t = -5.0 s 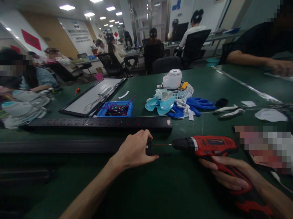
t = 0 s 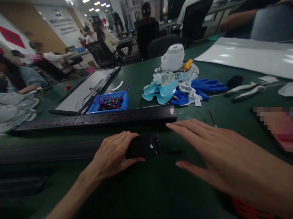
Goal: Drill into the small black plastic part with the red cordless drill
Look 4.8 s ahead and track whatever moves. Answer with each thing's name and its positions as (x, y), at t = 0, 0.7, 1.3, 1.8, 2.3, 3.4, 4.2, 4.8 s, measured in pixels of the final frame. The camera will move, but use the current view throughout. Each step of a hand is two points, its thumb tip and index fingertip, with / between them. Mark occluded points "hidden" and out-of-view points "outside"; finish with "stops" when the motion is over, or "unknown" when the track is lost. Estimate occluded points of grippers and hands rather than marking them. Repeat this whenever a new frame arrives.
left hand: (143, 157)/(138, 137) (149, 157)/(144, 137) (149, 157)/(144, 137) (148, 157)/(144, 137) (146, 156)/(144, 137) stops

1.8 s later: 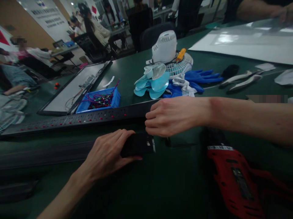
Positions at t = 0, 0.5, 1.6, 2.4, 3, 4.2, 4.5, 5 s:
small black plastic end bracket: (168, 142) (168, 142) hidden hidden hidden (158, 134) stops
right hand: (152, 127)/(155, 130) (167, 125)/(166, 125) (162, 128)/(164, 132) (164, 125)/(163, 127) (162, 129)/(164, 133) (164, 130)/(165, 135) (164, 131)/(165, 136) (164, 132)/(162, 136)

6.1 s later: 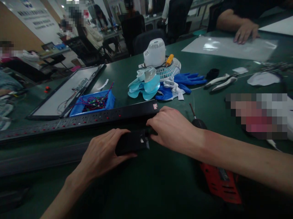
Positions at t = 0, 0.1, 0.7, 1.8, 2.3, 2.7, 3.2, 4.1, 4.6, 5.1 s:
red cordless drill: (220, 177) (220, 177) (220, 177) (220, 177) (220, 177) (220, 177) (220, 177) (216, 166) outside (253, 123)
small black plastic end bracket: (150, 131) (152, 134) (149, 139) (167, 136) (167, 136) (167, 136) (168, 135) (160, 137) (152, 139) (151, 138)
left hand: (133, 152)/(129, 132) (133, 153)/(130, 133) (135, 153)/(130, 133) (140, 156)/(147, 121) (138, 152)/(135, 133) (165, 158)/(158, 116) (167, 152)/(161, 115) (163, 140)/(163, 127) (155, 142)/(156, 122) (155, 142)/(155, 122)
right hand: (153, 132)/(153, 131) (155, 136)/(155, 136) (153, 146)/(147, 144) (185, 127)/(172, 125) (237, 142)/(215, 132) (242, 169)/(229, 136) (180, 138)/(173, 128) (244, 173)/(213, 135) (289, 171)/(262, 161) (236, 131)/(228, 141)

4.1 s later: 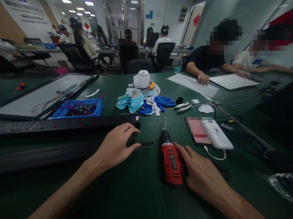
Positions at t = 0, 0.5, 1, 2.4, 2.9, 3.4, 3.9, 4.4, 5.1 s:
red cordless drill: (172, 162) (213, 150) (186, 131) (180, 134) (179, 135) (178, 135) (173, 131) stops
small black plastic end bracket: (136, 141) (130, 141) (130, 141) (130, 142) (128, 144) (127, 144) (123, 144) stops
left hand: (139, 143)/(140, 133) (132, 144)/(135, 128) (132, 144)/(134, 129) (133, 148)/(134, 131) (130, 150)/(133, 134) (130, 151)/(131, 131) (127, 152)/(128, 131) (128, 149)/(125, 135) (130, 149)/(125, 134)
right hand: (189, 168)/(174, 142) (201, 159)/(193, 155) (182, 137)/(179, 144) (178, 146)/(177, 153) (179, 147)/(177, 154) (177, 146)/(176, 154) (173, 142)/(170, 148) (172, 142)/(172, 149) (173, 140)/(173, 148)

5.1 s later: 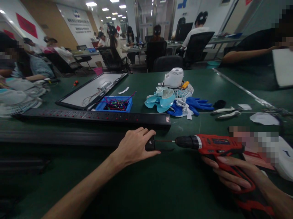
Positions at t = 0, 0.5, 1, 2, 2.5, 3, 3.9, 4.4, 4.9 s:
left hand: (160, 152)/(155, 136) (152, 153)/(150, 135) (157, 156)/(153, 134) (159, 152)/(157, 136) (159, 151)/(157, 136) (159, 152)/(157, 136) (159, 151)/(157, 136) (159, 152)/(157, 136) (160, 152)/(153, 130)

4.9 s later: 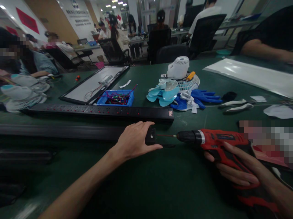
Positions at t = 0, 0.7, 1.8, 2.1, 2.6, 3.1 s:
left hand: (162, 147)/(155, 124) (162, 146)/(154, 125) (159, 148)/(157, 130) stops
right hand: (220, 143)/(211, 159) (218, 148)/(212, 157) (217, 149)/(226, 162) stops

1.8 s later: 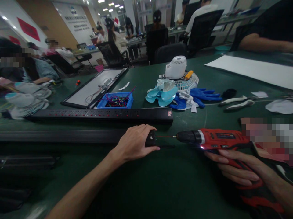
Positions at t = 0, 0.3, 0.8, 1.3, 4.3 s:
right hand: (217, 148)/(226, 161) (218, 148)/(226, 162) (218, 148)/(226, 161) (219, 148)/(228, 162) (223, 148)/(214, 162)

